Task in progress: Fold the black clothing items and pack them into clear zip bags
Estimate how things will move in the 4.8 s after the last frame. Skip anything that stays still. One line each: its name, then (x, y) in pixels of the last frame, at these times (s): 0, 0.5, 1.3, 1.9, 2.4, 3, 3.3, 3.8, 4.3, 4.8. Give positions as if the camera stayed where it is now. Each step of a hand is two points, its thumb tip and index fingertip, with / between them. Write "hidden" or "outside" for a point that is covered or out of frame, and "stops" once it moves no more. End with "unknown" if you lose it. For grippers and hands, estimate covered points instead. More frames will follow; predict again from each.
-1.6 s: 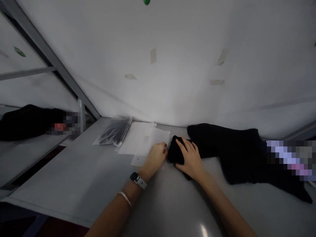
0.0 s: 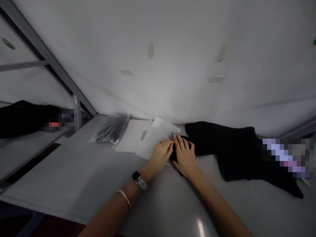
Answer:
black socks: (180, 150) (177, 158) (173, 157) (176, 155) (175, 153) (178, 150) (181, 150) (177, 150) (176, 145) (175, 138)
clear zip bag: (158, 138) (161, 137) (167, 135) (171, 132) (173, 133) (176, 133) (178, 136) (176, 134) (176, 135) (172, 134)
left hand: (171, 145)/(176, 145) (170, 144)/(174, 144) (161, 144)/(168, 137) (170, 148)/(177, 141) (160, 144)/(165, 136) (161, 150)/(171, 136) (170, 152)/(178, 139) (164, 147)/(173, 135) stops
right hand: (173, 157)/(173, 136) (172, 159)/(173, 138) (171, 159)/(175, 139) (177, 152)/(179, 143) (178, 158)/(179, 142) (187, 148)/(186, 147) (192, 146)/(191, 149) (179, 164)/(181, 135) (180, 148)/(180, 136) (179, 142)/(184, 131)

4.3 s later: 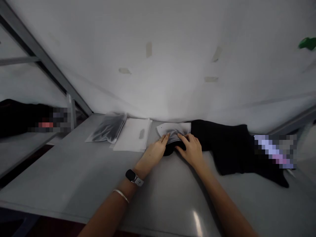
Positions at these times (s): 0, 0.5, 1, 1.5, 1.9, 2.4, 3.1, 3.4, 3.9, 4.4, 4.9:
black socks: (174, 143) (173, 136) (173, 136) (169, 139) (170, 138) (170, 138) (169, 139) (168, 138) (171, 137) (173, 138) (175, 139)
clear zip bag: (174, 132) (171, 132) (172, 132) (169, 135) (170, 134) (170, 135) (169, 136) (168, 135) (171, 140) (173, 140) (175, 142)
left hand: (162, 146)/(170, 134) (162, 145)/(169, 134) (161, 144)/(165, 134) (152, 142)/(153, 143) (159, 146)/(159, 140) (154, 142)/(157, 141) (155, 143)/(159, 140) (157, 137)/(155, 135) (157, 132)/(157, 131) (164, 144)/(164, 136) (164, 140)/(163, 140)
right hand: (178, 145)/(178, 134) (177, 139)/(181, 129) (181, 140)/(184, 137) (177, 146)/(183, 146) (182, 145)/(185, 146) (183, 145)/(186, 147) (179, 145)/(186, 147) (183, 141)/(183, 141) (191, 134)/(189, 135) (193, 133)/(190, 133) (195, 132)/(194, 133)

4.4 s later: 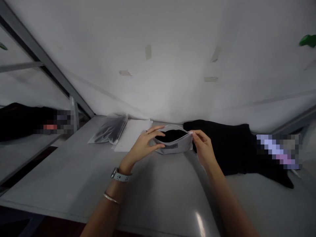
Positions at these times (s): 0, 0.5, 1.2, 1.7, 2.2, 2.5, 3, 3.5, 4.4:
left hand: (165, 144)/(165, 136) (165, 140)/(163, 140) (162, 136)/(160, 135) (163, 139)/(159, 138) (176, 140)/(177, 133) (182, 137)/(184, 137) (176, 134)/(178, 136) (171, 133)/(172, 135) (169, 135)/(171, 137)
right hand: (193, 133)/(191, 133) (196, 133)/(195, 133) (187, 135)/(185, 133) (188, 136)/(189, 137) (184, 138)/(185, 138) (184, 138)/(185, 139) (189, 136)/(189, 137) (193, 134)/(192, 135) (191, 137)/(187, 139)

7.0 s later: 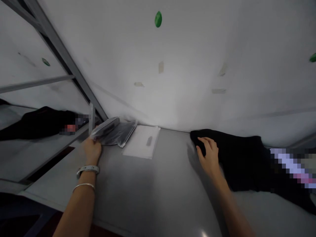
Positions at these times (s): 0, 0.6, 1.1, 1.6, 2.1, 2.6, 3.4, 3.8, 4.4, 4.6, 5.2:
black socks: (230, 153) (230, 153) (230, 153) (196, 153) (182, 162) (182, 152) (184, 170) (185, 180) (183, 168) (182, 164) (185, 162)
right hand: (199, 146)/(197, 138) (210, 145)/(213, 138) (220, 144)/(218, 146) (186, 150)/(184, 150) (196, 140)/(190, 133) (218, 140)/(216, 140) (216, 153)/(214, 155) (218, 183)/(213, 180) (166, 171)/(169, 152) (160, 162)/(166, 146) (181, 159)/(177, 149)

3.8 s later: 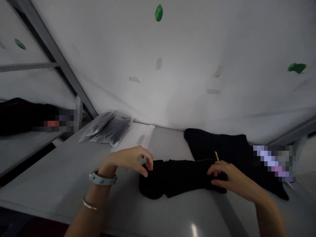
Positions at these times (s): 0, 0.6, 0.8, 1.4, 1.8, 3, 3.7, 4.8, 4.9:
black socks: (181, 176) (178, 165) (177, 161) (180, 160) (182, 160) (177, 152) (176, 153) (174, 156) (174, 156)
left hand: (149, 178)/(153, 172) (150, 146)/(149, 149) (151, 139)/(150, 134) (172, 164)/(177, 162) (167, 150)/(163, 141) (171, 155)/(171, 137) (182, 171)/(189, 160) (145, 141)/(142, 142) (144, 140)/(142, 143)
right hand: (210, 178)/(206, 176) (160, 169)/(163, 150) (154, 161)/(160, 144) (175, 157)/(172, 146) (173, 160)/(172, 148) (178, 160)/(175, 149) (190, 152)/(185, 140) (171, 168)/(174, 147) (171, 168)/(174, 147)

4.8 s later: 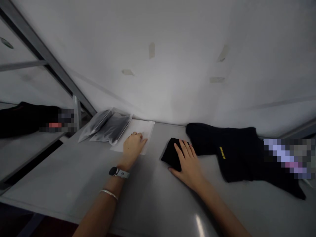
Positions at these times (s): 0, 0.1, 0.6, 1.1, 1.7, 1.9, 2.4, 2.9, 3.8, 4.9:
black socks: (174, 153) (175, 153) (175, 153) (185, 148) (174, 159) (174, 155) (183, 151) (175, 160) (173, 161) (174, 153)
clear zip bag: (135, 136) (135, 136) (154, 139) (155, 141) (156, 139) (157, 137) (160, 141) (152, 148) (161, 142) (178, 139)
left hand: (145, 138)/(142, 139) (143, 138)/(142, 140) (159, 145)/(159, 149) (163, 150)/(162, 153) (161, 144)/(163, 146) (164, 144)/(165, 147) (174, 152)/(176, 155) (166, 147)/(168, 148) (175, 156)/(176, 160) (167, 147)/(168, 148)
right hand: (172, 166)/(174, 144) (172, 165)/(175, 144) (174, 164)/(177, 142) (186, 155)/(186, 140) (179, 169)/(168, 154) (178, 165)/(169, 149) (179, 156)/(176, 142) (172, 177)/(170, 151) (173, 163)/(172, 144) (186, 150)/(188, 152)

